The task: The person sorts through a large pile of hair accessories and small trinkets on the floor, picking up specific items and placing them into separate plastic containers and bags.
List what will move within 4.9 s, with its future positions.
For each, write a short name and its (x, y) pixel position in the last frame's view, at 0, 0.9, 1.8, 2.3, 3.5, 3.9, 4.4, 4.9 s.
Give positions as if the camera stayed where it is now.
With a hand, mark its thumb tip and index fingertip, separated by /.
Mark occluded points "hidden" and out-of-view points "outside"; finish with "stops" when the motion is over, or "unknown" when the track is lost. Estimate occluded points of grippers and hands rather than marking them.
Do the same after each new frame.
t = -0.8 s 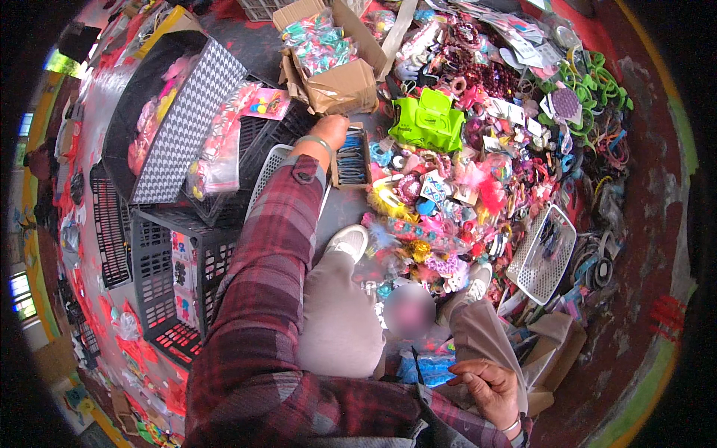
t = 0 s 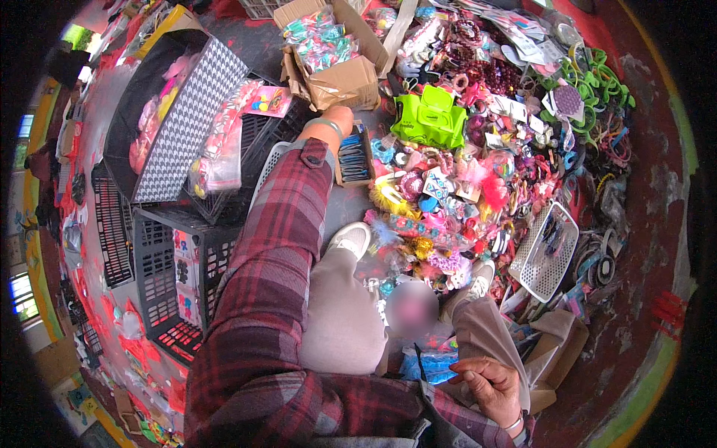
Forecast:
left hand: (341, 124)/(343, 123) (337, 124)/(341, 117) (342, 135)/(352, 131) (348, 143)/(356, 141) (356, 148)/(357, 149) (356, 148)/(357, 149) (359, 160)/(359, 162) (347, 151)/(348, 149)

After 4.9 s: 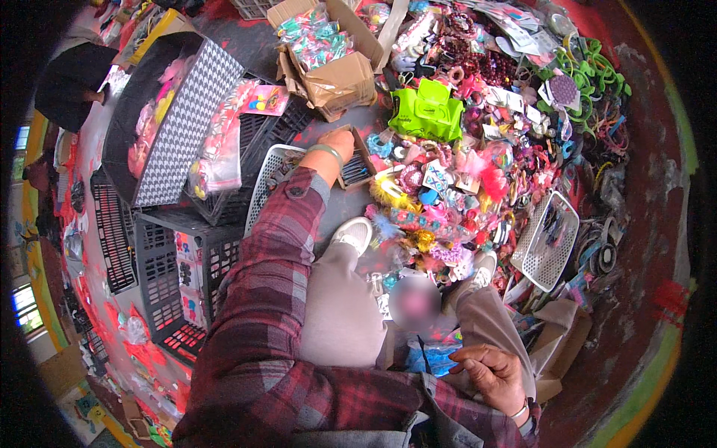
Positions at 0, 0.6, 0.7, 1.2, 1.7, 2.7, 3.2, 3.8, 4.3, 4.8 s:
long clear packet of pink and teal hair clips: (426, 224) (426, 224) (426, 224) (426, 224) (426, 224) (426, 224) (426, 224) (433, 226) (461, 234) (533, 244)
left hand: (345, 147)/(346, 145) (344, 147)/(342, 151) (341, 144)/(340, 146) (344, 160)/(342, 148) (407, 285)/(409, 266) (361, 272)/(356, 264) (420, 267)/(422, 261) (407, 227)/(392, 205) (431, 234)/(433, 221) (478, 236)/(491, 215)
right hand: (467, 363)/(458, 361) (467, 363)/(459, 360) (467, 363)/(459, 358) (569, 341)/(554, 337) (562, 370)/(547, 367) (552, 368)/(533, 370) (545, 364)/(526, 368) (541, 367)/(523, 371) (540, 367)/(523, 372) (543, 351)/(543, 331)

